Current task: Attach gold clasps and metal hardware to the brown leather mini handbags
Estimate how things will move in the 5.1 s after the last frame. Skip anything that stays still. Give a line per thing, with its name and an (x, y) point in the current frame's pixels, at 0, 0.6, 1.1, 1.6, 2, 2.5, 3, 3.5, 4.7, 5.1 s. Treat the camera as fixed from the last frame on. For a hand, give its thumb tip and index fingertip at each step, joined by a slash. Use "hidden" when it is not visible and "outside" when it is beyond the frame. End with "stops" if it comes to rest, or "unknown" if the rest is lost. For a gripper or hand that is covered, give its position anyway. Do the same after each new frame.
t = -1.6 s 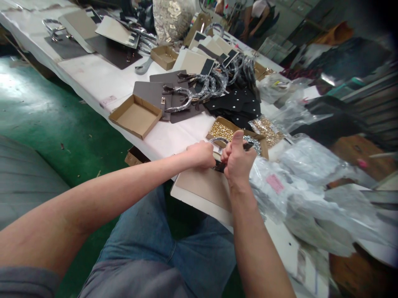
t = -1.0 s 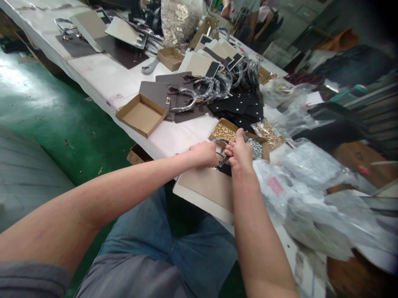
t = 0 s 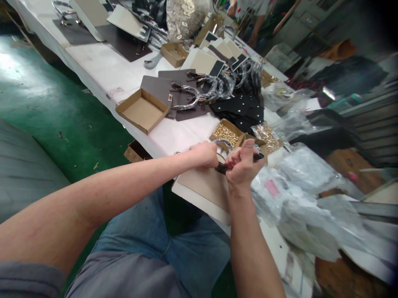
black-handled pliers: (241, 162) (236, 161) (243, 163) (246, 159) (238, 152) (230, 153) (227, 146) (231, 153) (229, 165) (272, 171)
right hand: (251, 140)/(242, 160) (245, 139)/(236, 160) (258, 141)/(246, 162) (261, 135)/(247, 157) (248, 125)/(242, 147) (234, 119)/(235, 139) (226, 118)/(228, 136) (238, 126)/(232, 147) (235, 146)/(225, 163) (300, 151)/(276, 172)

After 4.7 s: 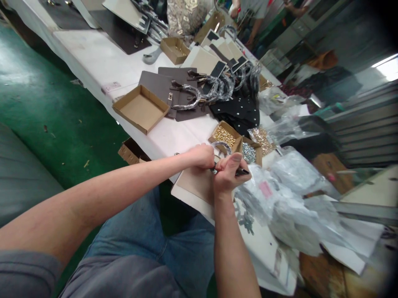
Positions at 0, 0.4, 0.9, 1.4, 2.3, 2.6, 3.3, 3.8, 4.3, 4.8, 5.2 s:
brown leather handbag panel with beige lining and wrapped handle: (198, 184) (207, 188) (206, 187) (223, 194) (237, 223) (236, 212) (226, 210) (224, 208) (226, 208) (225, 204) (222, 205)
black-handled pliers: (233, 171) (273, 178) (247, 185) (264, 183) (242, 169) (323, 226) (259, 206) (253, 200) (262, 206) (250, 201) (248, 201)
left hand: (212, 168)/(212, 162) (210, 166)/(213, 163) (219, 162)/(222, 146) (236, 176)/(227, 170) (227, 206)/(223, 198) (223, 198)/(220, 191) (222, 198)/(222, 193) (224, 203)/(222, 194) (222, 198)/(218, 196) stops
right hand: (240, 153)/(228, 169) (301, 160)/(276, 178) (232, 178)/(241, 182) (241, 178)/(249, 177) (223, 176)/(232, 161) (338, 206)/(306, 223) (283, 198)/(258, 213) (266, 188)/(254, 206) (300, 199)/(268, 208) (305, 209)/(266, 210) (308, 207)/(266, 208)

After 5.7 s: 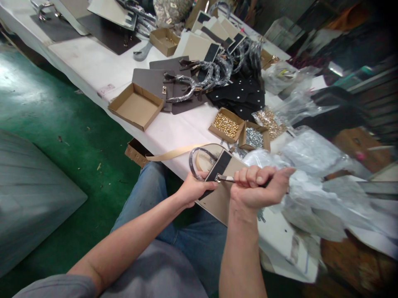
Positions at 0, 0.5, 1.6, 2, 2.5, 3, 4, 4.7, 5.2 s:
black-handled pliers: (248, 181) (253, 183) (243, 180) (243, 178) (245, 178) (252, 181) (251, 183) (241, 172) (253, 185)
right hand: (298, 169)/(262, 184) (313, 174)/(272, 185) (277, 162)/(246, 179) (279, 161)/(247, 178) (272, 159)/(245, 177) (286, 162)/(255, 179) (307, 179)/(264, 188) (255, 146)/(242, 169) (280, 164)/(258, 185)

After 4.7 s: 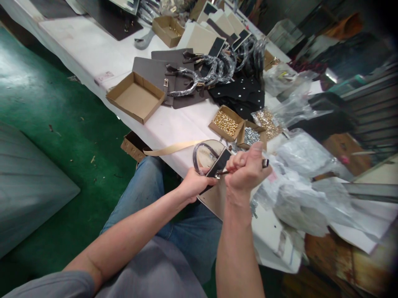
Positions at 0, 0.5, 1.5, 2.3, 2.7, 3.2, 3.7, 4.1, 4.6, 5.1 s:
brown leather handbag panel with beige lining and wrapped handle: (219, 189) (222, 189) (229, 190) (223, 187) (219, 185) (219, 187) (234, 194) (243, 200) (253, 231) (255, 263)
black-handled pliers: (243, 169) (254, 181) (262, 186) (253, 183) (245, 178) (249, 181) (269, 199) (279, 208) (294, 235) (294, 235)
left hand: (220, 181)/(221, 177) (222, 181)/(217, 178) (227, 180)/(221, 176) (224, 181)/(223, 176) (223, 182)/(225, 175) (225, 183)/(225, 175) (236, 189)/(231, 179) (232, 198)/(233, 195) (233, 233)/(252, 232) (208, 257)/(224, 260)
right hand: (259, 143)/(243, 166) (284, 161)/(259, 182) (330, 187)/(282, 194) (299, 174)/(262, 186) (268, 157)/(247, 178) (277, 159)/(253, 179) unknown

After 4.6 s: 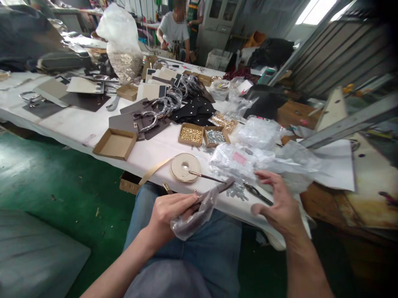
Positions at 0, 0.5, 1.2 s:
brown leather handbag panel with beige lining and wrapped handle: (204, 201) (211, 222) (197, 236)
left hand: (193, 209)/(201, 202) (180, 233)/(190, 229) (157, 236)/(162, 232)
right hand: (247, 197)/(255, 174) (225, 231)/(215, 202) (217, 245)/(214, 211)

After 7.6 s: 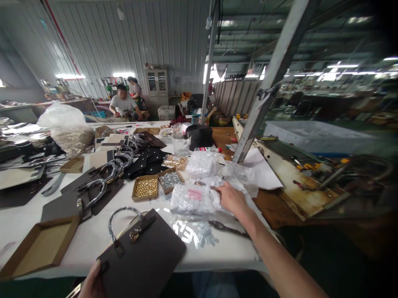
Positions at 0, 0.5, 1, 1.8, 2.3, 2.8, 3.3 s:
brown leather handbag panel with beige lining and wrapped handle: (142, 258) (132, 280) (135, 285) outside outside outside outside
small gold clasp piece: hidden (225, 186) (202, 201) (89, 288) (93, 285) (85, 290) (89, 288)
left hand: (107, 257)/(115, 252) (89, 267)/(101, 253) (88, 273)/(103, 262) outside/(93, 279) outside/(95, 281) outside/(90, 281) outside/(89, 288)
right hand: (221, 193)/(218, 194) (223, 186)/(223, 186) (205, 202)/(208, 196) (87, 288)/(90, 275) (90, 289)/(99, 273) (87, 293)/(87, 293) (89, 290)/(93, 282)

